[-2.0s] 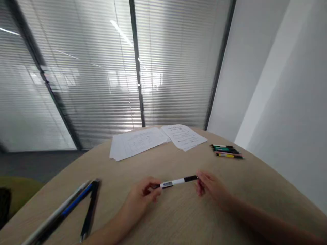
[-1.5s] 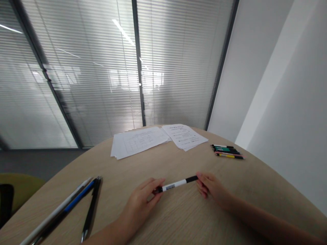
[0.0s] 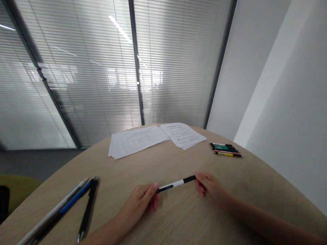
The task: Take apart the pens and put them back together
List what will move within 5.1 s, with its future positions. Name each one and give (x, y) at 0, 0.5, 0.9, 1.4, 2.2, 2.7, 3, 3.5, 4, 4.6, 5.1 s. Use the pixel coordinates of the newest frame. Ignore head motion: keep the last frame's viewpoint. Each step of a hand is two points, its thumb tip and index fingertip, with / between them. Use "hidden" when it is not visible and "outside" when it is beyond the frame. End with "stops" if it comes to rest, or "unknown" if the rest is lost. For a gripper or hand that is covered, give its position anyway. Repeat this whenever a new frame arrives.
white pen barrel: (175, 184) (175, 184) (174, 182) (173, 181) (173, 183) (166, 177) (155, 170) (158, 184) (166, 196) (160, 186) (158, 185)
black rubber pen grip: (189, 179) (189, 180) (188, 179) (188, 178) (187, 179) (179, 176) (167, 169) (170, 190) (178, 208) (172, 192) (170, 190)
thin ink refill: hidden hidden hidden hidden hidden (190, 175) (185, 169) (185, 170) (180, 185) (174, 181) (169, 181)
left hand: (158, 184)/(158, 205) (160, 189)/(161, 198) (161, 192)/(162, 183) (160, 189)/(159, 179) (159, 183)/(155, 199) (153, 174)/(154, 185) (139, 170)/(143, 172) (144, 171)/(151, 175) (155, 178)/(162, 187) (148, 174)/(153, 180) (144, 173)/(148, 177)
right hand: (195, 172)/(199, 187) (194, 173)/(197, 190) (194, 172)/(196, 188) (194, 171)/(196, 188) (194, 172)/(196, 188) (195, 170)/(195, 184) (196, 168)/(195, 178) (197, 172)/(199, 179) (191, 187)/(192, 189) (192, 179)/(191, 181) (194, 180)/(186, 178)

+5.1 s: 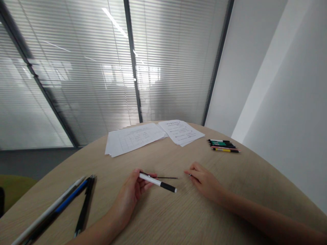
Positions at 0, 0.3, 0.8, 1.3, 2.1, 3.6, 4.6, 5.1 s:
white pen barrel: (155, 182) (154, 181) (154, 180) (162, 195) (153, 181) (153, 183) (156, 198) (156, 196)
black rubber pen grip: (168, 187) (167, 186) (166, 184) (176, 207) (165, 187) (165, 189) (166, 214) (165, 211)
thin ink refill: (167, 178) (166, 177) (165, 176) (175, 186) (164, 179) (164, 180) (175, 178) (180, 172)
left hand: (141, 171)/(145, 174) (140, 171)/(144, 174) (139, 171)/(145, 176) (148, 175)/(152, 183) (138, 172)/(143, 175) (140, 172)/(145, 176) (147, 173)/(153, 179) (146, 170)/(150, 183)
right hand: (192, 176)/(183, 175) (193, 177)/(189, 174) (193, 172)/(187, 172) (184, 190)/(183, 190) (189, 180)/(188, 181) (191, 177)/(190, 180) (189, 183)/(187, 186) (193, 176)/(193, 178)

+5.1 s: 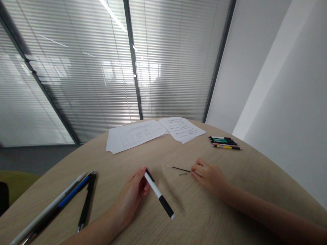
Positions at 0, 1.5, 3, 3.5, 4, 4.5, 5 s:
white pen barrel: (157, 192) (171, 182) (168, 174) (177, 186) (165, 178) (158, 176) (157, 171)
black rubber pen grip: (166, 206) (188, 180) (194, 163) (197, 165) stops
left hand: (147, 167)/(151, 179) (160, 180)/(160, 183) (158, 175)/(155, 173) (167, 196)/(165, 188) (151, 174)/(150, 169) (147, 172)/(148, 165) (143, 162)/(142, 160)
right hand: (194, 172)/(193, 175) (188, 182)/(187, 184) (199, 162)/(193, 158) (186, 189)/(179, 177) (186, 194)/(178, 185) (186, 189)/(179, 183) (186, 208)/(176, 203)

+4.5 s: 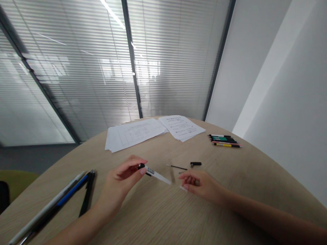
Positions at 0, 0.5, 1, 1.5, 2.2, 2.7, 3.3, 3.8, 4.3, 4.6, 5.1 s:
white pen barrel: (156, 175) (156, 170) (148, 155) (168, 184) (172, 184) (171, 183) (176, 181) (185, 201) (165, 192) (159, 180) (162, 179)
small white plastic pen plunger: hidden (180, 210) (186, 196) (193, 179) (200, 183) (195, 184) hidden hidden hidden hidden hidden
left hand: (145, 171)/(146, 164) (141, 161)/(140, 159) (146, 170)/(149, 165) (155, 172)/(155, 177) (157, 176)/(157, 181) (156, 177)/(157, 181) (161, 183)/(161, 181) (170, 217)/(179, 216) (162, 195)/(168, 194) (149, 178)/(155, 176) (149, 177)/(156, 176)
right hand: (185, 187)/(178, 181) (184, 207)/(175, 202) (181, 219)/(180, 223) (194, 181)/(187, 180) (204, 184)/(208, 187) (202, 187)/(201, 193) (202, 181)/(196, 182) (201, 191)/(188, 186) (199, 163)/(192, 161) (193, 167)/(190, 167) (194, 169)/(191, 172)

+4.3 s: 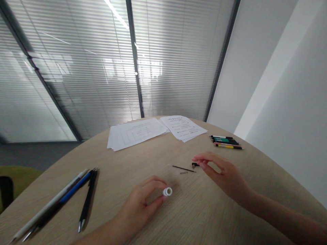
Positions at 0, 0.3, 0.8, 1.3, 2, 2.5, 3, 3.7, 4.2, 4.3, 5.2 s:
white pen barrel: (167, 192) (161, 179) (164, 179) (162, 175) (168, 177) (168, 173) (168, 175) (168, 175) (170, 177) (170, 177) (172, 179)
thin ink refill: (182, 168) (182, 168) (183, 173) (189, 174) (186, 180) (182, 172) (183, 175) (183, 174) (184, 175) (184, 174) (187, 177)
small metal spring: (184, 173) (184, 173) (184, 173) (184, 173) hidden hidden (229, 234) (192, 172) (189, 175) (189, 174) (191, 176)
left hand: (164, 194)/(170, 194) (151, 177)/(157, 175) (151, 177)/(157, 175) (150, 176)/(155, 174) (152, 179)/(158, 176) (154, 177)/(158, 175) (154, 178)/(158, 176) (153, 178)/(158, 176) (154, 179)/(159, 177) (155, 180)/(159, 178) (156, 183)/(161, 180)
right hand: (202, 164)/(194, 162) (195, 168)/(192, 167) (195, 170)/(193, 172) (214, 168)/(212, 174) (209, 182)/(207, 190) unknown

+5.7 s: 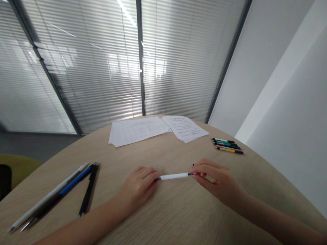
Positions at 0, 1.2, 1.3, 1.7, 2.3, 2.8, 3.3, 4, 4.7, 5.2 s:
white pen barrel: (173, 176) (172, 177) (172, 176) (172, 176) (172, 175) (172, 176) (172, 177) (174, 176) (176, 185) (169, 170)
black rubber pen grip: hidden (200, 166) (199, 165) (200, 166) (199, 165) (202, 170) (205, 171) (197, 175) (190, 183) (180, 167)
thin ink refill: (190, 174) (189, 175) (189, 174) (189, 174) (189, 173) (190, 176) (190, 176) hidden hidden (190, 163)
small metal spring: (192, 174) (192, 175) (192, 175) (192, 174) (191, 174) (192, 176) (192, 176) hidden hidden (192, 162)
left hand: (156, 180)/(161, 179) (157, 179)/(161, 177) (157, 179)/(161, 176) (156, 179)/(162, 177) (156, 179)/(161, 177) (156, 180)/(161, 177) (156, 180)/(161, 177) (156, 180)/(161, 178) (161, 190)/(168, 186) (156, 177)/(160, 174)
right hand: (196, 175)/(191, 177) (197, 167)/(195, 169) (198, 165)/(196, 166) (197, 170)/(196, 171) (201, 166)/(198, 166) (204, 173)/(200, 173) (205, 173)/(202, 175) (200, 178)/(196, 177) (192, 189)/(187, 188) (199, 170)/(193, 166)

